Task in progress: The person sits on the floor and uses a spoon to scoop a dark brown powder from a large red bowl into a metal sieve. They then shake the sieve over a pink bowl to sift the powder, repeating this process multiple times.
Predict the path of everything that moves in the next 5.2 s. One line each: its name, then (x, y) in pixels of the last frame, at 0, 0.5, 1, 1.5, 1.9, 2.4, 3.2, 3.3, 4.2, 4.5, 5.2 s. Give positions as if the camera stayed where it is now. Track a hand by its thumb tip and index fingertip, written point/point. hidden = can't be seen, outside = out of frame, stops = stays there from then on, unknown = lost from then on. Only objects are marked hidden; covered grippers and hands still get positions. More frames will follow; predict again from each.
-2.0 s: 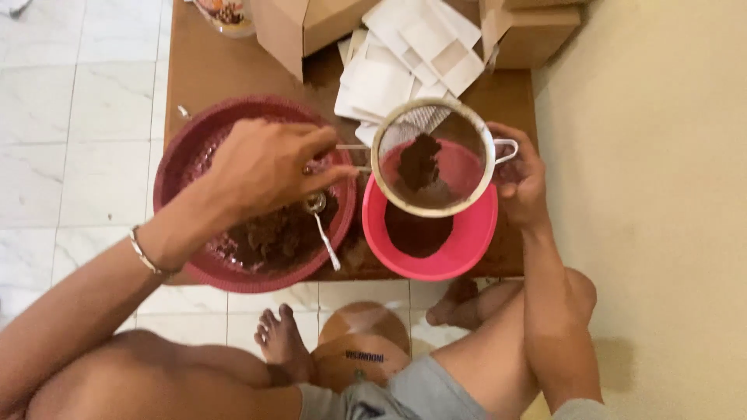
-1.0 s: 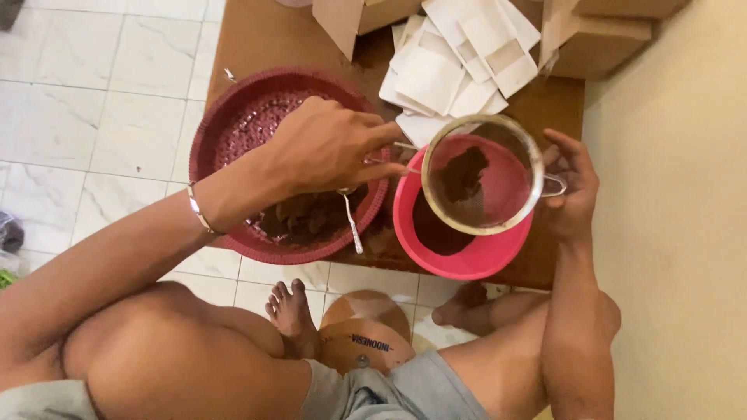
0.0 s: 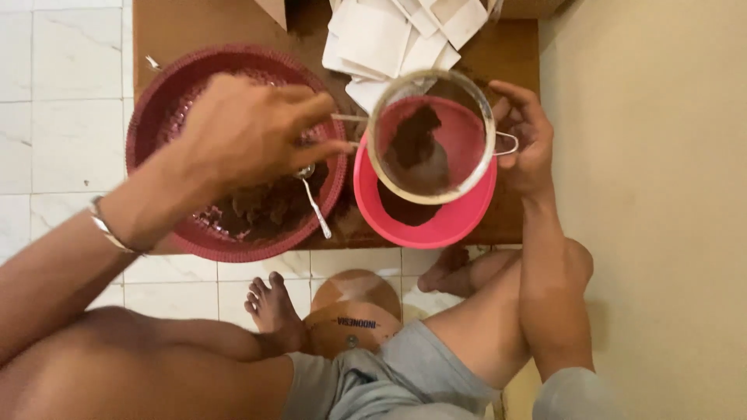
round metal sieve with wire handle: (432, 136) (432, 135) (433, 125) (431, 118) (432, 139) (435, 135) (433, 140) (432, 127) (422, 145) (434, 126) (432, 126)

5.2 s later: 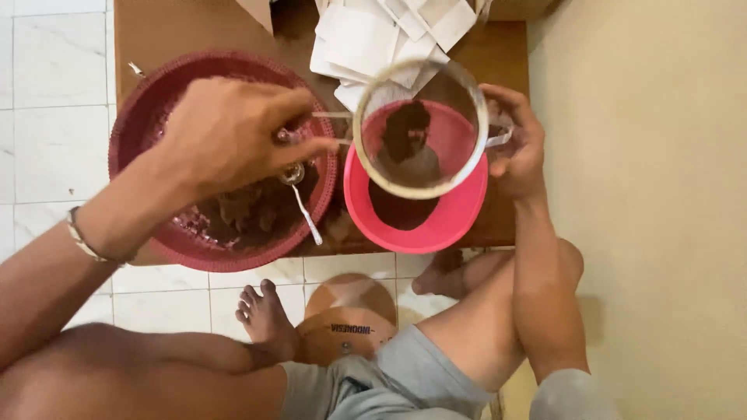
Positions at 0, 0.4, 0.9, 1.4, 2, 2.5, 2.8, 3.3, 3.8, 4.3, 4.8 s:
round metal sieve with wire handle: (420, 127) (417, 151) (428, 153) (426, 142) (435, 115) (427, 118) (427, 139) (423, 146) (417, 142) (407, 139) (424, 134)
left hand: (331, 148)/(288, 130) (334, 152)/(296, 125) (335, 159)/(303, 139) (336, 153)/(303, 134) (334, 146)/(303, 124) (333, 152)/(302, 127) (330, 156)/(303, 130) (328, 159)/(296, 143) (325, 152)/(286, 136) (322, 152)/(280, 138) (330, 155)/(302, 134)

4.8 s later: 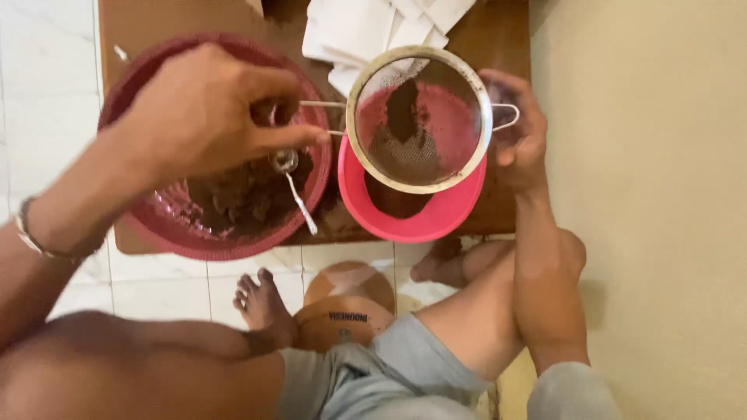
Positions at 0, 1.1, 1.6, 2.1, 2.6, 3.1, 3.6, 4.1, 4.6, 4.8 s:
round metal sieve with wire handle: (419, 119) (420, 130) (425, 115) (422, 129) (422, 121) (424, 105) (426, 109) (424, 123) (426, 125) (419, 138)
left hand: (319, 143)/(290, 120) (318, 143)/(282, 116) (318, 140)/(287, 109) (316, 139)/(289, 113) (313, 134)/(280, 107) (317, 132)/(279, 113) (318, 133)/(287, 102) (320, 134)/(288, 107) (321, 143)/(288, 117) (318, 148)/(275, 131)
right hand: (503, 170)/(485, 77) (503, 165)/(486, 70) (492, 143)/(489, 73) (507, 164)/(490, 73) (505, 164)/(490, 67) (507, 159)/(490, 65) (506, 162)/(490, 67) (506, 164)/(488, 72) (497, 160)/(486, 69) (504, 164)/(483, 71)

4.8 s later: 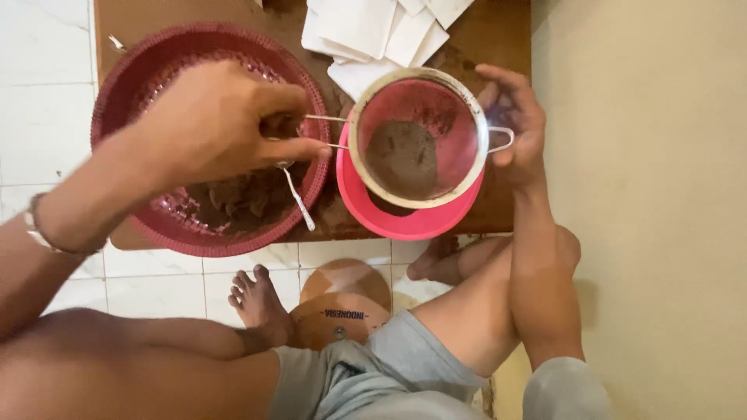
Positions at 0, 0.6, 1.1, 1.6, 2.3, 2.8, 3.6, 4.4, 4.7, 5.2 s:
round metal sieve with wire handle: (418, 138) (378, 120) (279, 110) (132, 130) (153, 166) (152, 155) (169, 149) (143, 150) (148, 152) (132, 149)
metal spoon: (295, 194) (295, 194) (295, 194) (295, 194) (270, 171) (287, 151) (157, 154) (235, 129) (256, 116) (242, 104)
left hand: (317, 146)/(273, 127) (284, 140)/(241, 127) (187, 143)/(133, 132) (99, 222)/(86, 232) (163, 245)/(153, 253) (171, 240)/(163, 237) (171, 235)/(178, 232) (143, 235)/(158, 231) (143, 237)/(160, 234) (133, 238)/(152, 233)
right hand: (501, 166)/(482, 72) (500, 151)/(480, 67) (427, 196)/(418, 173) (359, 245)/(352, 230) (296, 201)/(298, 227) (307, 179)/(320, 175) (223, 202)/(214, 181) (268, 163)/(268, 138) (282, 154)/(280, 126) (278, 141)/(268, 108)

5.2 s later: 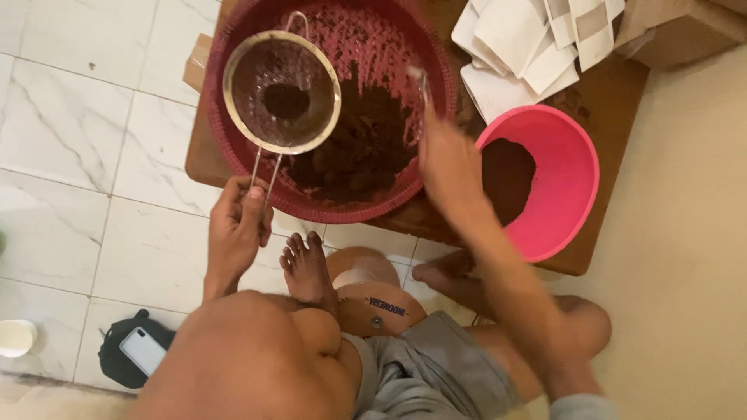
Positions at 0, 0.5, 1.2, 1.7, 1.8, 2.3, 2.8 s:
round metal sieve with wire handle: (281, 92) (262, 94) (310, 126) (344, 144) (348, 144) (364, 152) (358, 146)
metal spoon: (424, 92) (441, 97) (345, 31) (343, 5) (319, 31) (321, 4) (320, 4)
left hand: (253, 188)/(267, 187) (239, 194)/(256, 191) (280, 216)/(287, 210) (303, 231)/(305, 216) (302, 232)/(307, 217) (307, 239)/(312, 223) (305, 235)/(312, 217)
right hand: (428, 136)/(425, 99) (460, 128)/(447, 104) (383, 59)/(358, 37) (374, 38)/(346, 15) (358, 56)/(326, 35) (354, 31)/(332, 12) (359, 29)/(329, 15)

